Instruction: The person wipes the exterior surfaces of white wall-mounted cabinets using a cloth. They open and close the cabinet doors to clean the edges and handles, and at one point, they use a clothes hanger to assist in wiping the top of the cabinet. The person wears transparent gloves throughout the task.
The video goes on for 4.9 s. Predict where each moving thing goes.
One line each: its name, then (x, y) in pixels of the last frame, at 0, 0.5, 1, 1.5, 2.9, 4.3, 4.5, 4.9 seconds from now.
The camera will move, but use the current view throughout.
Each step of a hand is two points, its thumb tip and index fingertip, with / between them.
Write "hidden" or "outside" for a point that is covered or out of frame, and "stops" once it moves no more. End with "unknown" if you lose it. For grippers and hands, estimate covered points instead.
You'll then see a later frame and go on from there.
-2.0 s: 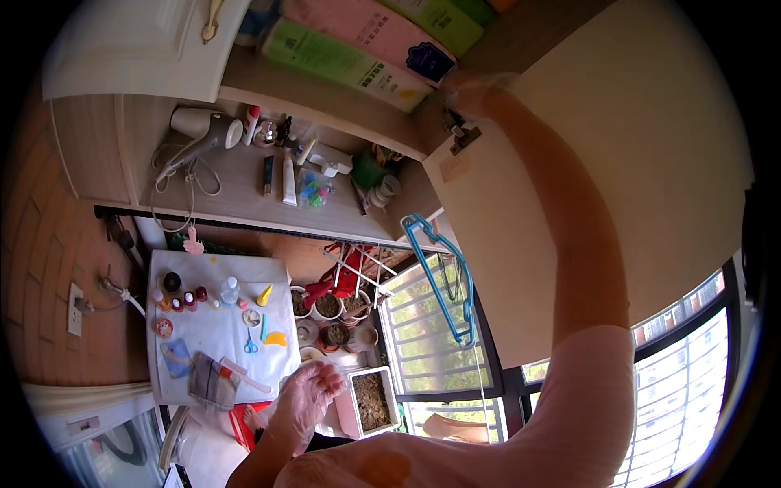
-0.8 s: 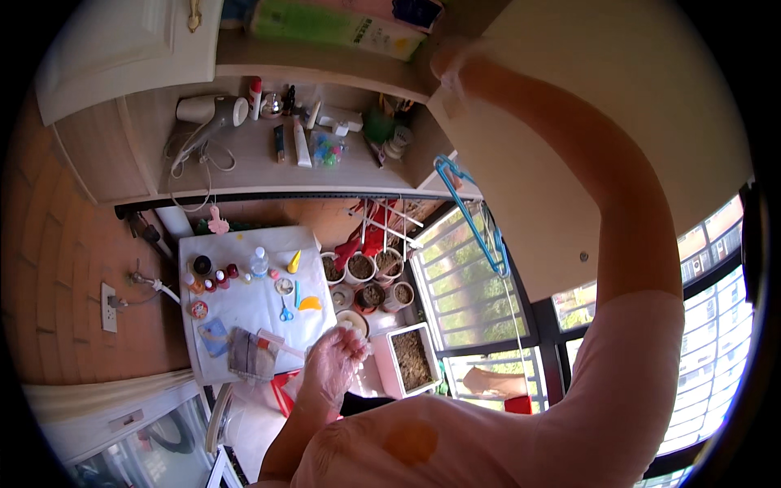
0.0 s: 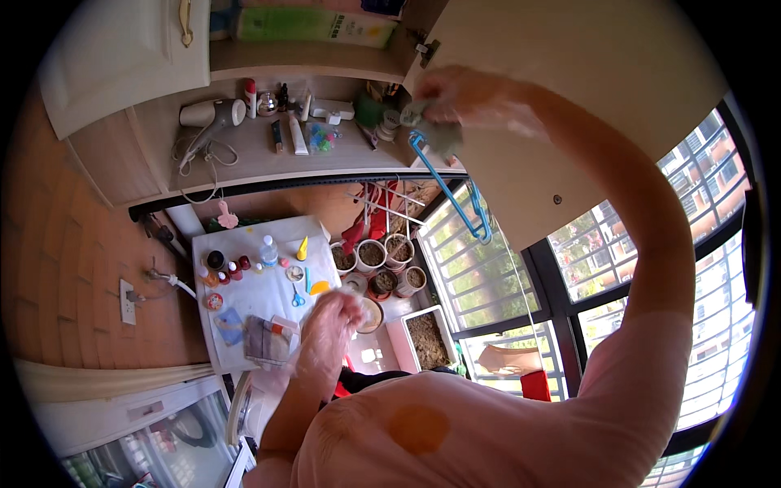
green cleaning cloth: (437, 127) (435, 248) (528, 198) (524, 218) (452, 239) (423, 268) (399, 264) (369, 245)
white cabinet door with gold handle: (124, 49) (124, 49) (124, 49) (124, 49) (124, 49) hidden (125, 15) hidden
left hand: (339, 297)/(344, 294) (443, 268)/(432, 232) (526, 206)/(529, 184) (520, 226)/(522, 213) (429, 224)/(440, 223) outside/(151, 10) (191, 13)/(180, 17) (190, 20)/(187, 23)
right hand: (432, 119)/(425, 111) (443, 267)/(451, 245) (571, 212)/(574, 197) (563, 217)/(564, 202) (481, 273)/(488, 256) (435, 266)/(408, 249) (420, 277)/(390, 254) (378, 242)/(361, 234)

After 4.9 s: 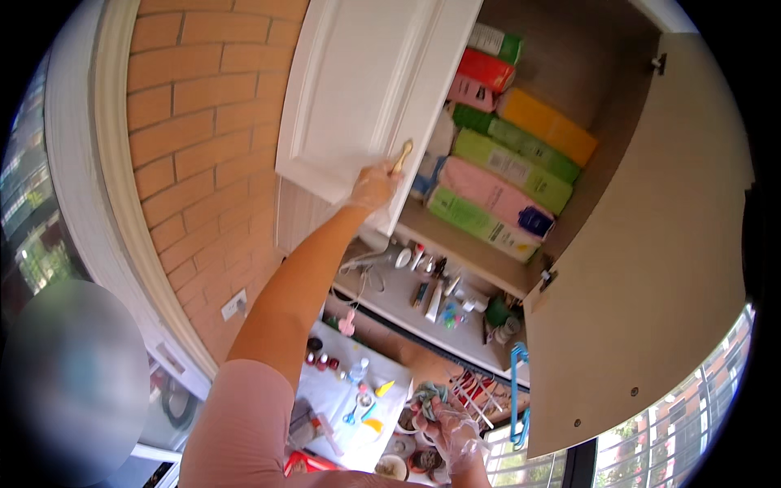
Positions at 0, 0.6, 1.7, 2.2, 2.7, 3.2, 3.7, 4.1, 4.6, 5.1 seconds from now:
green cleaning cloth: (427, 398) (389, 103) outside outside (248, 152) (258, 284) (332, 69) outside hidden outside
white cabinet door with gold handle: (372, 79) (339, 32) (268, 15) (247, 33) (214, 103) (207, 142) (304, 28) (321, 25) (292, 15) (195, 32)
left hand: (397, 175)/(395, 175) (360, 194)/(347, 190) (272, 203)/(254, 195) (258, 199)/(243, 192) (226, 174)/(247, 191) (243, 176)/(250, 196) (302, 187)/(304, 202) (313, 188)/(310, 205) (274, 191)/(281, 203) (204, 176)/(204, 168)
right hand: (434, 399)/(427, 388) (388, 122)/(395, 97) outside outside (268, 157)/(244, 138) (277, 290)/(255, 281) (348, 78)/(339, 55) outside unknown

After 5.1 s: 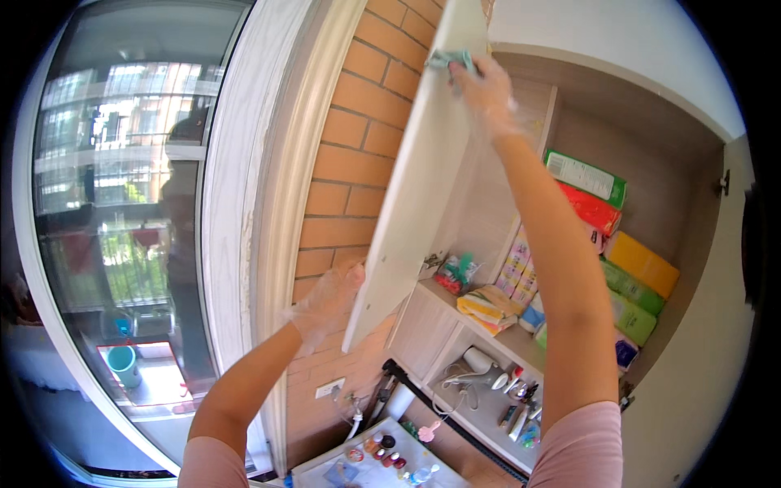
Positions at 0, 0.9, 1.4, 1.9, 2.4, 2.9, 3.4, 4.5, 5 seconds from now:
green cleaning cloth: (450, 61) (379, 104) (442, 108) (452, 169) (313, 278) (346, 292) (420, 288) (421, 269) (432, 275)
white cabinet door with gold handle: (421, 165) (393, 158) (378, 158) (366, 188) (362, 212) (357, 235) (357, 221) (348, 237) (356, 234)
left hand: (379, 282)/(371, 272) (329, 247)/(322, 240) (325, 247)/(318, 237) (314, 253)/(304, 250) (317, 242)/(306, 253) (325, 241)/(310, 259) (323, 238)/(320, 250) stops
right hand: (456, 68)/(461, 62) (390, 120)/(393, 108) (436, 115)/(440, 110) (448, 172)/(451, 170) (328, 294)/(328, 273) (350, 302)/(353, 291) (407, 290)/(413, 283) (425, 261)/(425, 258) (434, 269)/(431, 270)

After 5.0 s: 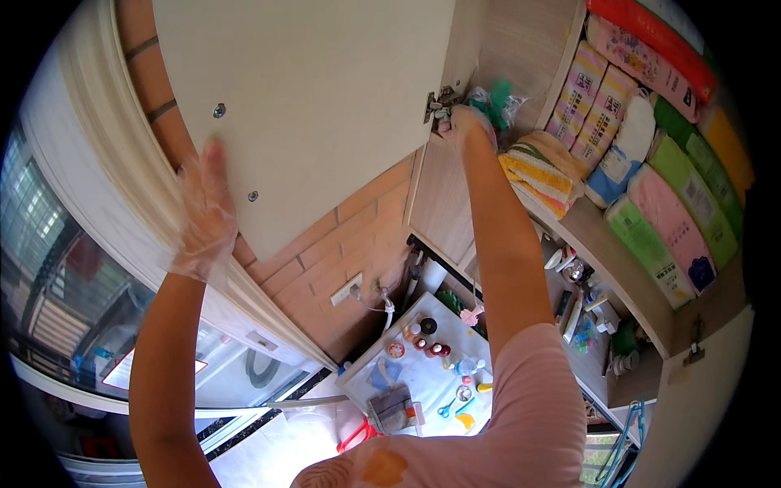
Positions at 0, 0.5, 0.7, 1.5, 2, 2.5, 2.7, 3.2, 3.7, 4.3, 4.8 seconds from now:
green cleaning cloth: (448, 120) (431, 150) (461, 260) (689, 291) (645, 288) (610, 285) (596, 323) (592, 361) (525, 380) (505, 404) (525, 343)
white cabinet door with gold handle: (305, 91) (303, 89) (305, 75) (569, 46) (577, 19) stops
left hand: (217, 143)/(233, 152) (215, 145)/(222, 149) (211, 145)/(230, 147) (594, 206)/(595, 185) (646, 290)/(642, 264) (584, 241)/(604, 238) (562, 267)/(596, 278) (527, 337)/(542, 356) (517, 372)/(538, 345) (498, 378)/(515, 373) (501, 341)/(504, 319)
right hand: (449, 112)/(444, 114) (439, 147)/(432, 146) (471, 242)/(457, 239) (697, 289)/(690, 265) (651, 276)/(651, 263) (656, 274)/(647, 270) (659, 279)/(651, 269) (599, 335)/(598, 320) (505, 430)/(510, 417) (512, 388)/(513, 374) (525, 336)/(518, 318)

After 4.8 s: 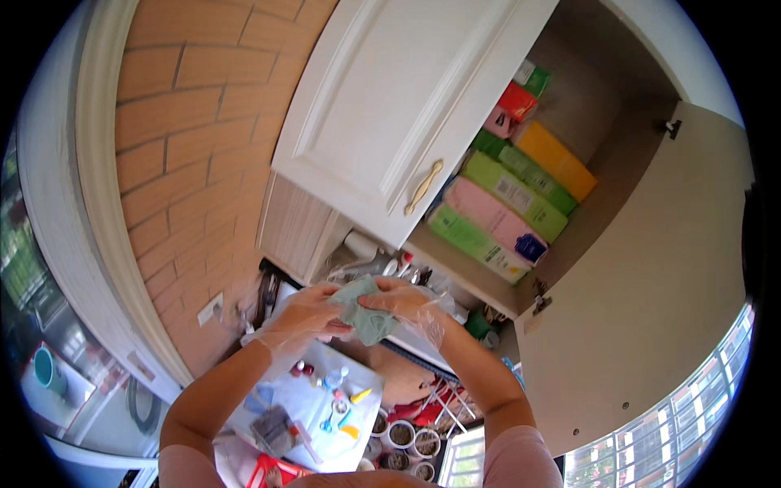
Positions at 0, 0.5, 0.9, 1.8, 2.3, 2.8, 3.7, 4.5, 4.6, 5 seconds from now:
green cleaning cloth: (364, 309) (430, 131) (482, 54) (505, 15) (409, 134) (456, 23) (358, 46) (322, 137) (330, 102) (354, 61)
left hand: (342, 306)/(343, 295) (220, 149)/(229, 111) (207, 139)/(216, 102) (211, 152)/(216, 108) (211, 154)/(213, 111) stops
right hand: (361, 300)/(355, 292) (424, 139)/(423, 134) (471, 69)/(473, 52) (501, 25)/(503, 22) (410, 137)/(409, 131) (451, 36)/(452, 34) (362, 48)/(364, 46) (326, 127)/(327, 124) (336, 99)/(337, 94) (349, 72)/(348, 68)

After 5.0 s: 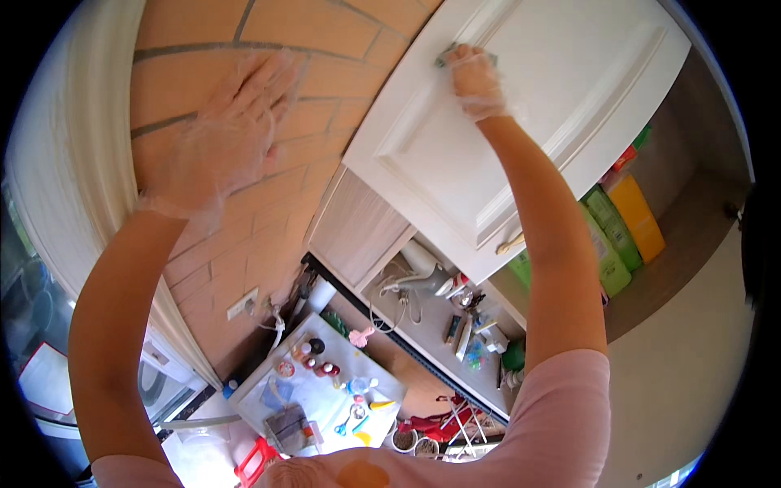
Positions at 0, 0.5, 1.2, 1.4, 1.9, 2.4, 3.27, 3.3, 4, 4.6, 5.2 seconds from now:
green cleaning cloth: (463, 56) (388, 154) (396, 168) (383, 155) (392, 164) (466, 237) (430, 342) (432, 343) (459, 241) (470, 237) (544, 214)
white cabinet door with gold handle: (519, 98) (519, 98) (519, 98) (519, 98) (519, 98) (519, 98) (519, 98) (519, 98) (519, 98) (519, 98) (466, 162)
left hand: (275, 143)/(288, 88) (278, 138)/(290, 84) (287, 142)/(304, 83) (287, 144)/(300, 85) (278, 141)/(291, 88) (279, 139)/(303, 86) (426, 342)/(421, 329) (428, 341)/(423, 328) (452, 252)/(454, 239) (454, 245)/(465, 233) (515, 211)/(537, 203)
right hand: (455, 68)/(453, 63) (379, 167)/(379, 164) (388, 182)/(383, 172) (377, 170)/(374, 164) (385, 174)/(383, 171) (465, 246)/(465, 242) (441, 335)/(447, 323) (441, 336)/(448, 325) (522, 295)/(522, 295) (519, 301)/(519, 300) (515, 301)/(517, 296)

